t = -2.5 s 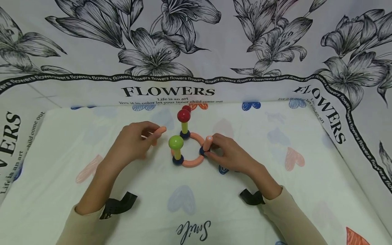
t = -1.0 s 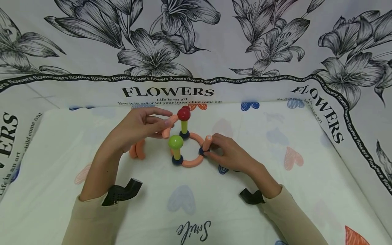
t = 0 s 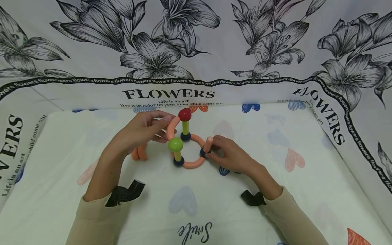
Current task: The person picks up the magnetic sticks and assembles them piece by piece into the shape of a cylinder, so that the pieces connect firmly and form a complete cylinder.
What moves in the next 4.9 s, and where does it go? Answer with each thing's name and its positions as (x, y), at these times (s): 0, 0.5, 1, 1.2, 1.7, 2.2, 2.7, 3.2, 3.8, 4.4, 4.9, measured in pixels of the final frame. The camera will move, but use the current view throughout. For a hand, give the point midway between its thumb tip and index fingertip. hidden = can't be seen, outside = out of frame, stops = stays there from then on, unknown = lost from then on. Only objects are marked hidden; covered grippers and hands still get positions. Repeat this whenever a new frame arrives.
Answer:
curved orange magnetic stick: (171, 127) (171, 127) (170, 128) (171, 129) (170, 137) (171, 142) (171, 142) (170, 142) (172, 145) (174, 149) (180, 152)
left hand: (168, 120) (170, 131) (176, 139) (176, 139) (172, 144) (171, 147) (172, 146) (174, 146) (171, 149) (164, 151) (165, 156)
right hand: (202, 156) (202, 156) (201, 157) (201, 156) (202, 151) (205, 154) (190, 170) (183, 173) (187, 171) (187, 172) (193, 168)

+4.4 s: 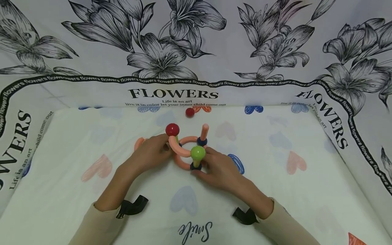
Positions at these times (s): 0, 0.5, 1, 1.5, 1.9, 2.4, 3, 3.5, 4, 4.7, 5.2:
red magnetic ball: (190, 112) (190, 112) (190, 112) (190, 112) (190, 112) (189, 112) (194, 116) (201, 112) (205, 108) (197, 117) (196, 118)
right hand: (190, 171) (195, 167) (194, 165) (208, 137) (196, 113) (183, 115) (187, 119) (195, 111) (199, 110) (191, 120) (194, 116)

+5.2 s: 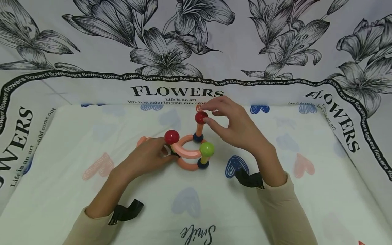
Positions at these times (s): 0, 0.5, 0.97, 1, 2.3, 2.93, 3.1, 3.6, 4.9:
curved orange magnetic stick: (186, 154) (186, 154) (186, 154) (186, 154) (195, 153) stops
curved orange magnetic stick: hidden hidden hidden hidden (147, 146) (147, 146) (149, 148) (153, 146) (163, 126)
red magnetic ball: (201, 117) (202, 117) (202, 117) (202, 117) (193, 116) stops
left hand: (171, 155) (171, 155) (172, 155) (172, 155) (172, 161) (149, 142) (145, 145) (150, 147) (165, 121)
right hand: (199, 116) (222, 137) (207, 165) (206, 166) (202, 158) stops

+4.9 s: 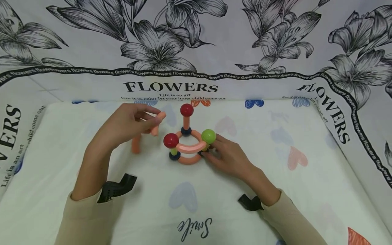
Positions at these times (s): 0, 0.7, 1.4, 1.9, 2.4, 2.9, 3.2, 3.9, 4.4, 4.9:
curved orange magnetic stick: (191, 148) (191, 148) (191, 148) (191, 148) (191, 148) (192, 149) (194, 149) (199, 149) (200, 148) (205, 148)
curved orange magnetic stick: (157, 122) (166, 119) (169, 121) (169, 121) (170, 121) (170, 121) (169, 123) (171, 126) (171, 126) (172, 131)
red magnetic ball: (187, 110) (187, 110) (187, 110) (187, 110) (187, 110) (185, 111) (183, 112) (182, 113) stops
left hand: (159, 117) (167, 113) (169, 114) (168, 113) (173, 131) (177, 133) stops
right hand: (198, 151) (198, 150) (198, 151) (198, 152) (198, 152) (198, 152) (199, 151) (202, 150) (203, 149) (207, 144)

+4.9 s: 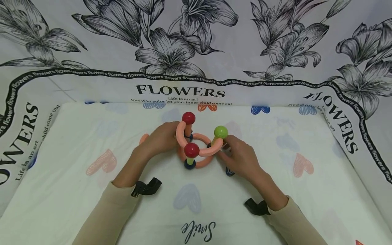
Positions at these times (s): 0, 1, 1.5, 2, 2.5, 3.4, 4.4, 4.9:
magnetic ring structure with upright sticks and balls: (197, 146) (200, 147) (199, 147) (199, 142) (201, 141) stops
curved orange magnetic stick: (212, 150) (220, 148) (220, 148) (224, 132) (222, 121) (221, 114) stops
curved orange magnetic stick: (180, 133) (185, 140) (184, 140) (192, 142) (204, 145) (215, 143) stops
red magnetic ball: (189, 118) (188, 123) (188, 123) (185, 124) (187, 133) (195, 138) stops
left hand: (184, 138) (184, 142) (184, 142) (181, 143) (180, 154) (189, 159) (177, 147) (142, 142)
right hand: (213, 148) (196, 168) (192, 168) (201, 162) (208, 153) (214, 146) stops

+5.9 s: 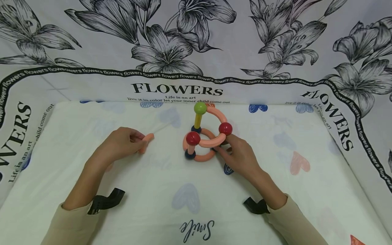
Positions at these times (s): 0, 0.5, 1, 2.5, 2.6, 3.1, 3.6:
curved orange magnetic stick: (145, 142) (158, 124) (172, 112) (183, 117) stops
left hand: (144, 142) (156, 121) (171, 107) (180, 112) (180, 112) (181, 114) (182, 115)

